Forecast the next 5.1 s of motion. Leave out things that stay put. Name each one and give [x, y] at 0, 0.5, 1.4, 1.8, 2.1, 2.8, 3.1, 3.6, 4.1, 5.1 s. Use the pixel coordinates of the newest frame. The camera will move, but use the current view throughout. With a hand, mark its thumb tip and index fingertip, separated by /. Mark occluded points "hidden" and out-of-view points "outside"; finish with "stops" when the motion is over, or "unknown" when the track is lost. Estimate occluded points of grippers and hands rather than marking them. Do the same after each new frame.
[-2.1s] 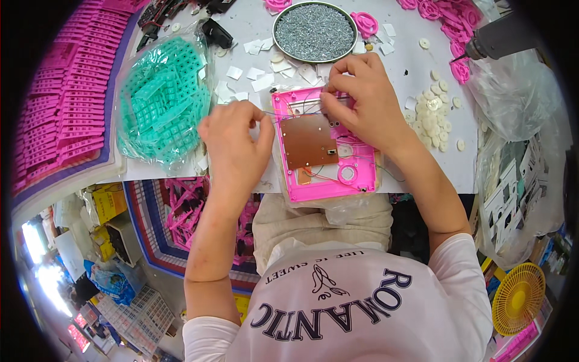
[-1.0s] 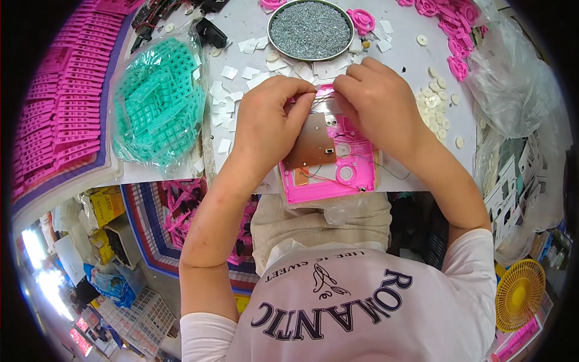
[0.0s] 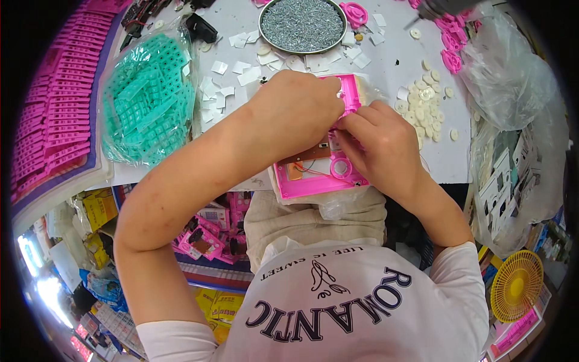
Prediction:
left hand: [320, 120]/[320, 112] [320, 115]/[320, 108] [317, 101]/[312, 97] [311, 101]/[306, 97] [317, 104]/[313, 98] [285, 85]/[271, 83] [304, 103]/[297, 98] [308, 117]/[304, 114] [305, 123]/[304, 119] [293, 118]/[292, 116]
right hand: [343, 136]/[347, 128] [349, 125]/[350, 121] [338, 117]/[337, 108] [344, 131]/[337, 118] [343, 135]/[332, 112] [322, 111]/[323, 92] [311, 97]/[316, 89] [343, 115]/[330, 84] [338, 136]/[310, 100] [463, 39]/[460, 32]

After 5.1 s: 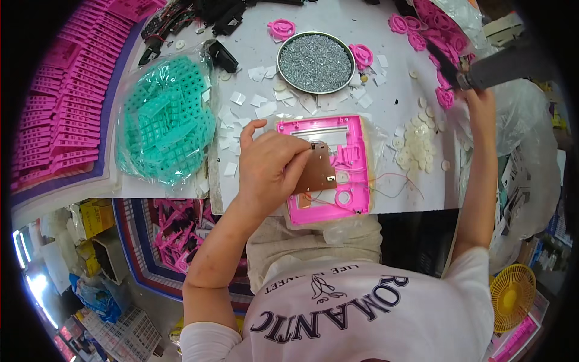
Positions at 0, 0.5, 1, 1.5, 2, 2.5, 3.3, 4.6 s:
black plastic motor module: [443, 63] [324, 166] [316, 155] [321, 158] [316, 161] [314, 162] [313, 164] [317, 168]
gray electric screwdriver: [507, 65] [507, 65] [507, 65] [507, 65] [507, 65] [507, 65] [507, 65] [439, 42]
left hand: [304, 153]/[305, 151] [294, 152]/[294, 150] [293, 147]/[291, 144] [301, 154]/[302, 147] [304, 152]/[302, 147] [299, 173]/[308, 159] [305, 158]/[299, 157] [311, 49]/[303, 51]
right hand: [457, 77]/[454, 69] [351, 148]/[346, 137] [344, 160]/[333, 140] [341, 169]/[339, 140] [339, 174]/[329, 145] [341, 179]/[325, 157] [344, 186]/[321, 158] [415, 48]/[382, 1]

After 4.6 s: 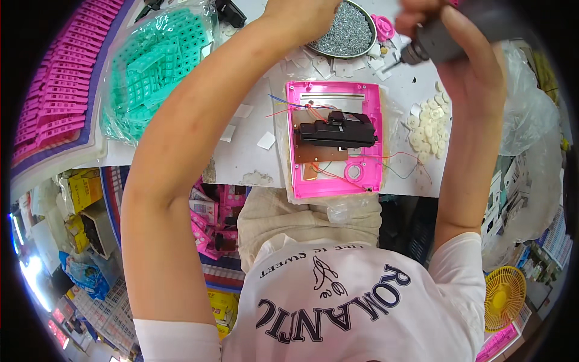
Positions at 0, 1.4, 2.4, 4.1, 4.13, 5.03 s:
black plastic motor module: [337, 132] [332, 135] [335, 138] [334, 96] [334, 96] [344, 87]
gray electric screwdriver: [466, 32] [478, 147] [487, 89] [487, 89] [487, 89] [519, 66]
left hand: [331, 13]/[321, 14] [326, 159]/[322, 129] [328, 160]/[322, 131] [319, 110]/[322, 93] [318, 109]/[320, 93] [357, 93]/[350, 90]
right hand: [466, 22]/outside [402, 137]/[402, 64] [359, 176]/[348, 57] [359, 111]/[348, 85] [360, 111]/[348, 85] [491, 79]/outside

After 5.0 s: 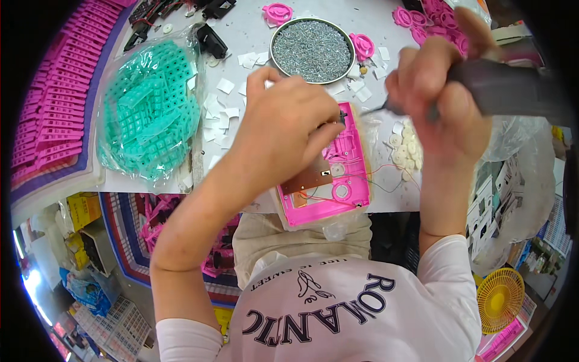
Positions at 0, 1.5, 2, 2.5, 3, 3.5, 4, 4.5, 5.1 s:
pink panel with brown circuit board: [318, 167] [317, 163] [165, 247] hidden hidden hidden hidden hidden hidden
black plastic motor module: [317, 121] [306, 125] [153, 242] hidden hidden hidden hidden hidden hidden
gray electric screwdriver: [498, 89] [432, 24] [442, 31] [448, 36] [451, 39] stops
round pink knob: hidden hidden [421, 38] [332, 170] [336, 162] [341, 167] [338, 165] [334, 162] [334, 162]
pink frame with keypad holes: hidden hidden hidden hidden hidden hidden [44, 155] [232, 184] [320, 174]
plastic-wrapped yellow foam pad: hidden hidden [311, 160] [311, 161] [318, 156] [353, 155] stops
left hand: [334, 121]/[326, 120] [306, 143]/[298, 120] [153, 250]/[144, 232] [279, 227]/[298, 190] [319, 230]/[333, 190] [62, 89]/[43, 104] [49, 145]/[34, 164] [135, 194]/[144, 104] [290, 203]/[267, 144]
right hand: [462, 109]/[449, 4] [408, 20]/outside [421, 39]/[425, 40] [343, 168]/[340, 161] [355, 202]/[350, 174] [354, 195]/[349, 176] [352, 192]/[347, 176] [371, 199]/[371, 150] [408, 202]/[403, 164]

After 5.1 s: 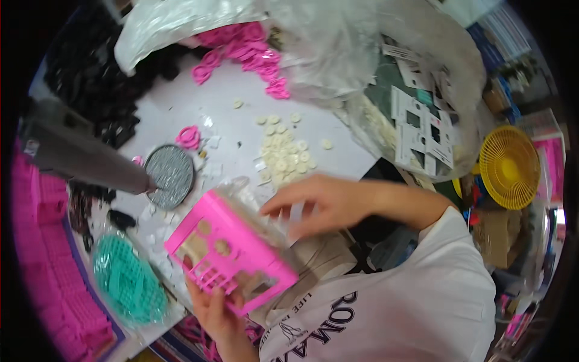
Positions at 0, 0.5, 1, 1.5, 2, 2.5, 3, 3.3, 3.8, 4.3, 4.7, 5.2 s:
pink frame with keypad holes: [231, 252] [225, 250] [247, 234] [206, 260] [202, 268] [206, 270] [206, 268] [211, 274] [208, 273] [194, 269] [193, 263] [192, 263]
white printed faceplate: [412, 127] [417, 131] [267, 264] [182, 295] [181, 297] [189, 296] [193, 291] [198, 296] [198, 294] [187, 286] stops
left hand: [218, 287]/[189, 260] [210, 279]/[178, 253] [198, 261]/[198, 227] [202, 284]/[157, 272] [229, 288]/[158, 272] [236, 289]/[164, 276] [232, 283]/[162, 275] [231, 289]/[169, 277] [179, 292]/[158, 275] [156, 290]/[165, 278] [171, 297]/[192, 290] [170, 308]/[158, 272]
right hand: [295, 219]/[271, 195] [411, 108]/[410, 92] [320, 245]/[309, 238] [227, 269]/[207, 224] [219, 287]/[196, 249] [222, 288]/[199, 255] [219, 279]/[192, 245] [222, 286]/[199, 258] [209, 275]/[196, 254] [244, 285]/[219, 261] [246, 280]/[223, 248] [233, 265]/[214, 241]

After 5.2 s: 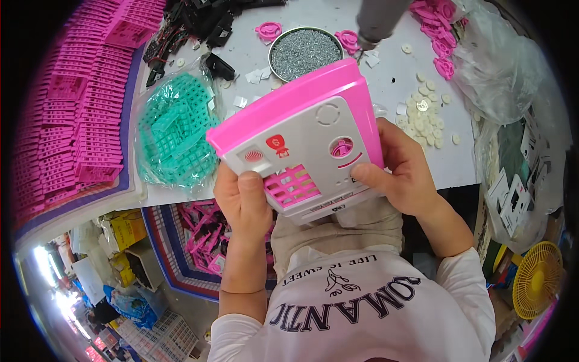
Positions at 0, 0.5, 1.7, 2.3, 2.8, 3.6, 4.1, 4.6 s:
gray electric screwdriver: [382, 18] [382, 18] [382, 18] [382, 18] [382, 18] [382, 18] [379, 26] [375, 35]
pink frame with keypad holes: [303, 145] [313, 129] [326, 151] stops
white printed faceplate: [303, 160] [314, 143] [325, 149] stops
small white plastic disc: hidden hidden hidden [367, 155] [352, 178] [346, 160] stops
left hand: [242, 178]/[244, 133] [257, 165]/[249, 137] [328, 202]/[335, 171] [351, 180]/[354, 185] [350, 199]/[345, 188] [335, 179]/[333, 142] [304, 67]/[299, 67] [321, 67]/[309, 67]
right hand: [354, 175]/[342, 140] [358, 148]/[347, 126] [410, 114]/[406, 97] [372, 159]/[363, 144] [356, 172]/[358, 165] [349, 157]/[353, 145] [412, 37]/[422, 17] outside

